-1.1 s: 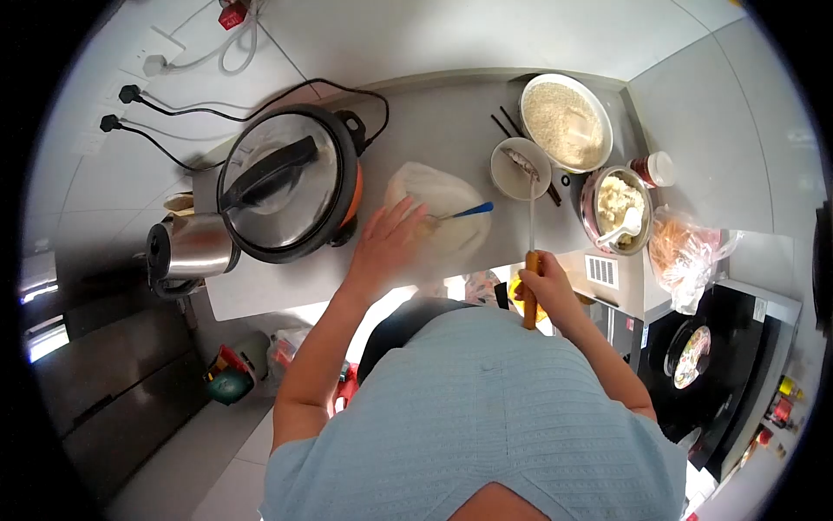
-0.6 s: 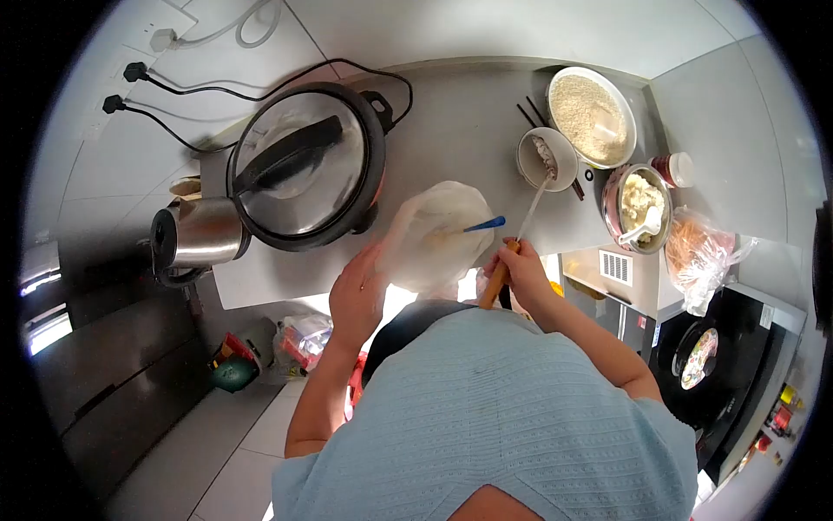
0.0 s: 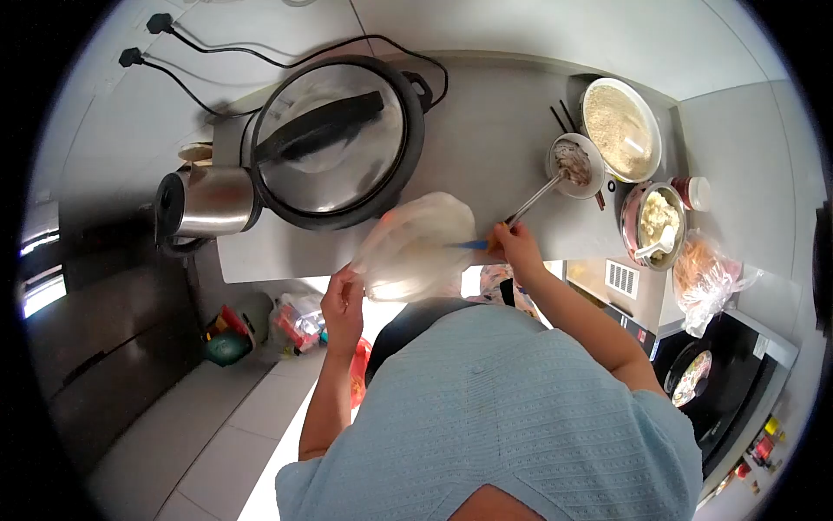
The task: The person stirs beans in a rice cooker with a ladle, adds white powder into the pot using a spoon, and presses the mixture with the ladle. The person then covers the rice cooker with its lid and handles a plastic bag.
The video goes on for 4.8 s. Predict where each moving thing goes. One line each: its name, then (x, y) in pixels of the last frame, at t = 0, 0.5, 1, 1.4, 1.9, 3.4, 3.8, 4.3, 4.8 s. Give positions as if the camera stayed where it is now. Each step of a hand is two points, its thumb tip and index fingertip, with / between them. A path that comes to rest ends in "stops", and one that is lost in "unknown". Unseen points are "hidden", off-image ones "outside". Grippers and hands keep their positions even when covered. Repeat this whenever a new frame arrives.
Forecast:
translucent plastic bag of white powder with blue spoon: (414, 247) (408, 249) (409, 250) (411, 247) (432, 243) (587, 298) (653, 338) (664, 369) (717, 298)
left hand: (358, 283)/(357, 272) (353, 286)/(352, 280) (357, 289)/(355, 282) (355, 288)/(354, 281) (377, 287)/(376, 278) (624, 345)/(641, 314) (660, 397)/(684, 382) (686, 408)/(692, 413) (756, 328)/(757, 314)
right hand: (497, 225)/(496, 227) (488, 220)/(483, 230) (458, 249)/(450, 263) (468, 247)/(466, 253) (491, 263)/(494, 262) (663, 377)/(686, 344) (687, 397)/(681, 385) (683, 408)/(684, 403) (663, 424)/(663, 417)

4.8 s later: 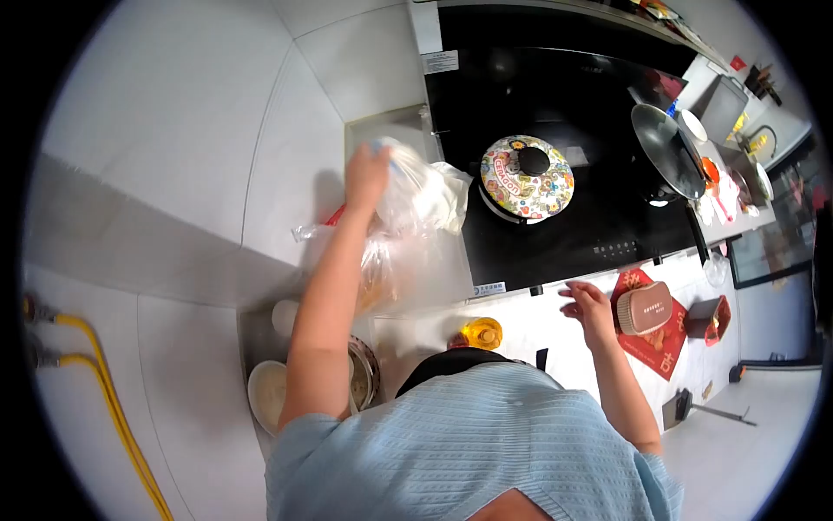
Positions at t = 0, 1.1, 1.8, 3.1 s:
translucent plastic bag of white powder with blue spoon: (406, 182) (372, 144) stops
left hand: (388, 148)/(372, 151) (427, 152)/(416, 139) (683, 373)/(683, 368) (776, 264)/(775, 258)
right hand: (577, 288)/(569, 283) (613, 435)/(602, 430) (677, 478)/(678, 457) (761, 377)/(754, 375)

